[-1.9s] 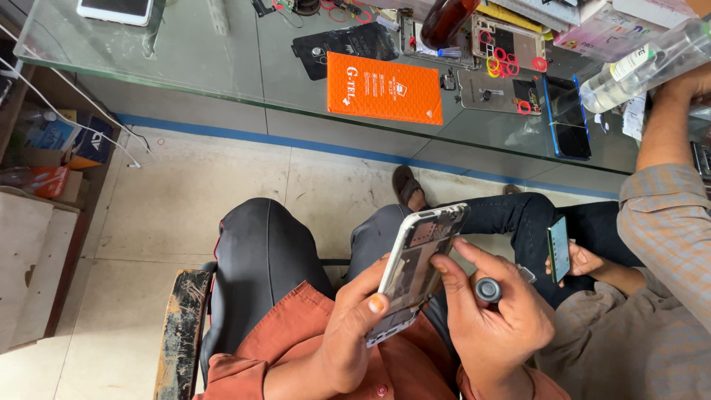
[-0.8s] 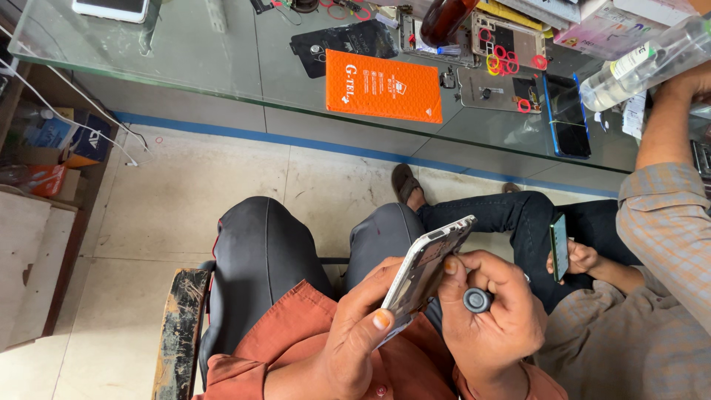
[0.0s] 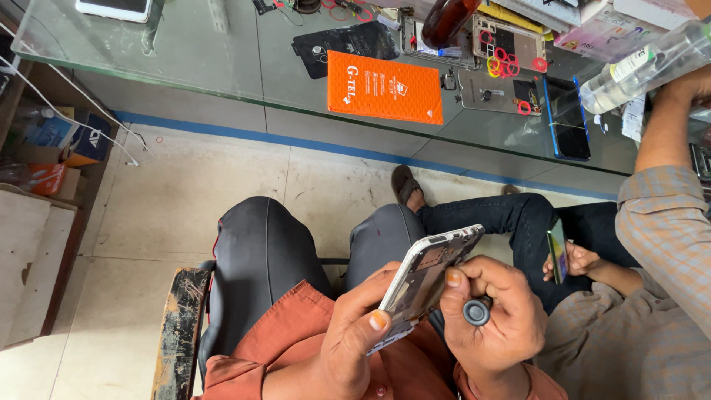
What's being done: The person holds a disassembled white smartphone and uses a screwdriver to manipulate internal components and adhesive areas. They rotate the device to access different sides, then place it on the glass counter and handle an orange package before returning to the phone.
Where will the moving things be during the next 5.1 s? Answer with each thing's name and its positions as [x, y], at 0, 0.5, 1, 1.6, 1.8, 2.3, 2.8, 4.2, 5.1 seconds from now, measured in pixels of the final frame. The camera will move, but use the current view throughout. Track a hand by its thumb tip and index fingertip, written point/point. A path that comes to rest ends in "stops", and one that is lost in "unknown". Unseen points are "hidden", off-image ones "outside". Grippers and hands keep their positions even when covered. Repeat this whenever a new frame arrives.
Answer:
disassembled white smartphone: [421, 283] [412, 278] [411, 276] [416, 278] [414, 281] [412, 283] [413, 282] [407, 269] [400, 266]
precision screwdriver: [477, 312] [484, 298] [489, 309] [483, 310] [484, 313] [488, 311] [488, 319] [479, 301] [481, 301]
left hand: [381, 318]/[427, 283] [373, 299]/[420, 274] [372, 297]/[419, 268] [378, 309]/[424, 280] [373, 304]/[420, 278] [366, 294]/[424, 266] [366, 285]/[428, 266] [367, 281]/[416, 259] [358, 273]/[410, 246]
right hand: [448, 267]/[468, 265] [445, 260]/[462, 254] [443, 259]/[469, 244] [450, 259]/[465, 249] [453, 263]/[464, 252] [451, 263]/[457, 259] [450, 269]/[458, 267] [442, 253]/[447, 245] [446, 258]/[456, 247]

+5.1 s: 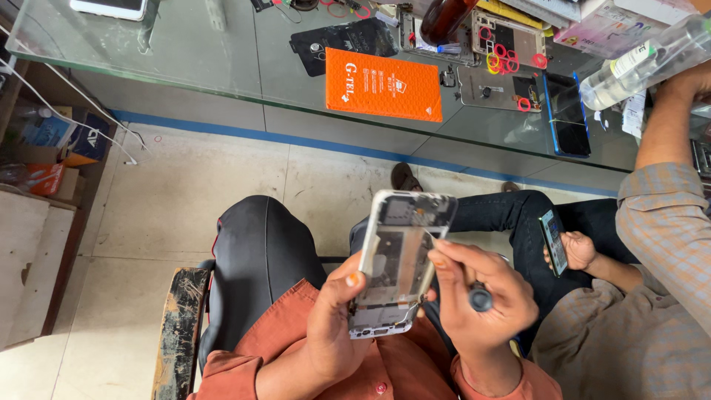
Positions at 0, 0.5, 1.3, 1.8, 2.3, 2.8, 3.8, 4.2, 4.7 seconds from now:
disassembled white smartphone: [399, 263] [386, 256] [390, 260] [392, 261] [390, 262] [390, 259] stops
precision screwdriver: [480, 299] [485, 304] [468, 328] [468, 327] [466, 326] [457, 325] [444, 320] stops
left hand: [356, 271]/[408, 243] [336, 255]/[401, 240] [339, 269]/[399, 246] [340, 269]/[399, 247] [340, 273]/[393, 253] [338, 271]/[390, 251] stops
right hand: [445, 255]/[455, 244] [441, 273]/[447, 255] [436, 282]/[442, 261] [438, 282]/[443, 260] [436, 283]/[442, 260] [435, 276]/[438, 255] [441, 285]/[430, 250] stops

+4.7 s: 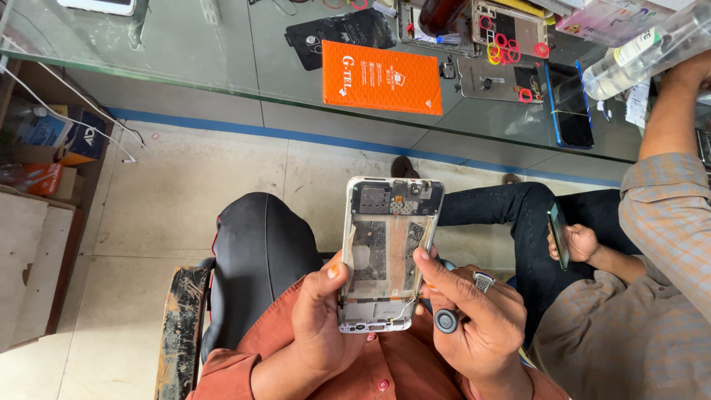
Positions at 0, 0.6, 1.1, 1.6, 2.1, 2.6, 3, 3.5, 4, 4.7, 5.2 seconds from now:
disassembled white smartphone: [388, 254] [387, 253] [388, 256] [391, 262] [396, 267] [388, 258] [380, 249] [384, 252] [385, 253] [351, 184] [327, 67]
precision screwdriver: [447, 320] [470, 321] [454, 314] [446, 331] [439, 336] [437, 324] [452, 303] [451, 302] [502, 309] [390, 267] [349, 252]
left hand: [336, 269]/[389, 246] [336, 263]/[394, 239] [341, 279]/[388, 252] [344, 282]/[393, 257] [349, 295]/[396, 264] [343, 280]/[393, 250] [330, 263]/[381, 237] [336, 267]/[387, 241] [335, 265]/[393, 235] [328, 177]/[377, 172] [336, 59]/[331, 40]
right hand: [435, 283]/[429, 249] [424, 274]/[450, 246] [413, 263]/[433, 251] [420, 267]/[434, 260] [418, 274]/[437, 266] [413, 271]/[424, 262] [420, 270]/[438, 236] [408, 271]/[437, 231] [466, 267]/[471, 239] [351, 253]/[353, 240] [347, 253]/[347, 249]

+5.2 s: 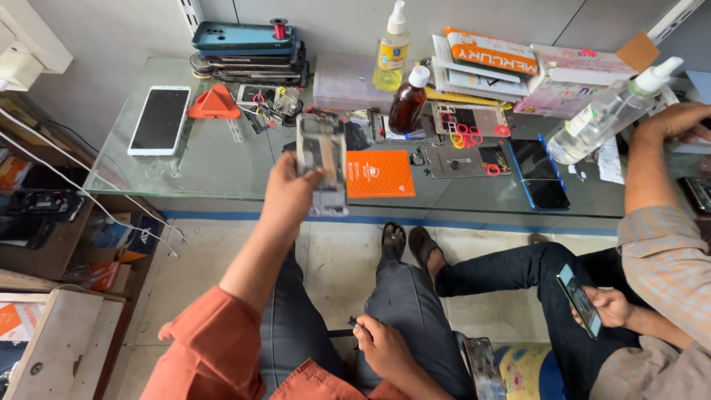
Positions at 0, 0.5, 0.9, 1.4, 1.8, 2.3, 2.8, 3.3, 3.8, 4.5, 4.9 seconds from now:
disassembled white smartphone: [323, 163] [327, 145] [325, 138] [328, 141] [324, 134] [316, 138] stops
precision screwdriver: [358, 323] [355, 326] [356, 328] [356, 327] [356, 329] [355, 328] [358, 327] [370, 316] [371, 319] [356, 307] [361, 315]
left hand: [321, 164]/[317, 151] [322, 146]/[323, 136] [321, 152]/[321, 132] [317, 145]/[316, 125] [311, 130]/[303, 107] [305, 120]/[294, 99] [308, 120]/[303, 98] [351, 292]/[352, 292] [365, 306]/[365, 307] [338, 284]/[338, 289] [352, 298]/[349, 303]
right hand: [355, 325]/[356, 321] [354, 329]/[355, 327] [352, 331]/[354, 327] [352, 332]/[353, 325] [352, 333]/[353, 325] [352, 331]/[354, 325] [353, 328]/[356, 324] [366, 316]/[368, 311] [361, 318]/[366, 315] stops

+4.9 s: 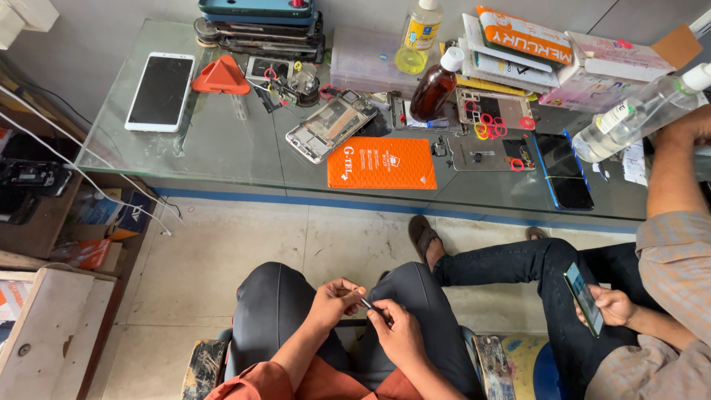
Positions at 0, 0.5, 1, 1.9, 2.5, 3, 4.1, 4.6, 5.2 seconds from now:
precision screwdriver: [371, 307] [371, 310] [374, 305] [375, 304] [396, 299] [390, 301] stops
orange G-Tel package: [381, 163] [381, 163] [381, 163] [381, 163] [381, 163] [381, 163] [384, 163] [397, 187] [395, 187]
left hand: [362, 289]/[358, 293] [366, 289]/[350, 301] [364, 291]/[370, 286] [362, 285]/[359, 292] [356, 278]/[357, 288] [345, 220]/[348, 232] [340, 178]/[351, 202] [346, 181]/[356, 206] [372, 188]/[375, 212]
right hand: [370, 312]/[374, 309] [369, 313]/[374, 312] [376, 309]/[375, 310] [373, 311]/[377, 305] [391, 298]/[391, 295] [387, 296]/[388, 294] stops

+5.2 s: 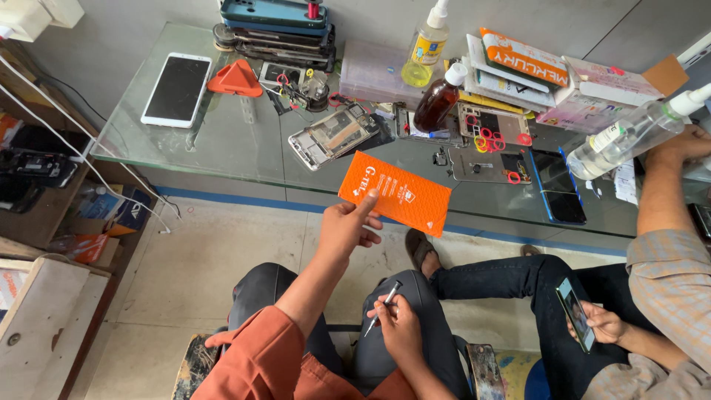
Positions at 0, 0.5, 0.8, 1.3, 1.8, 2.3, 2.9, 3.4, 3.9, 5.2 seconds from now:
precision screwdriver: [383, 308] [384, 305] [384, 307] [383, 307] [383, 306] [382, 304] [454, 306] [496, 338] [492, 348] [473, 372]
orange G-Tel package: [394, 194] [393, 195] [391, 195] [394, 196] [398, 197] [406, 235] [394, 286] [404, 305] [392, 332] [394, 343]
left hand: [373, 193]/[374, 217] [376, 200]/[379, 202] [377, 199]/[379, 202] [377, 201]/[377, 203] [366, 202]/[371, 204] [369, 241]/[375, 239] [383, 313]/[379, 306] [372, 317]/[378, 315] [366, 352]/[344, 263] [371, 346]/[364, 284]
right hand: [378, 303]/[379, 301] [377, 303]/[378, 300] [377, 303]/[378, 300] [377, 303]/[377, 300] [377, 303]/[377, 300] [378, 302]/[378, 298] [459, 308]/[436, 310] [465, 340]/[454, 328] [462, 352]/[455, 354] [445, 382]/[435, 372]

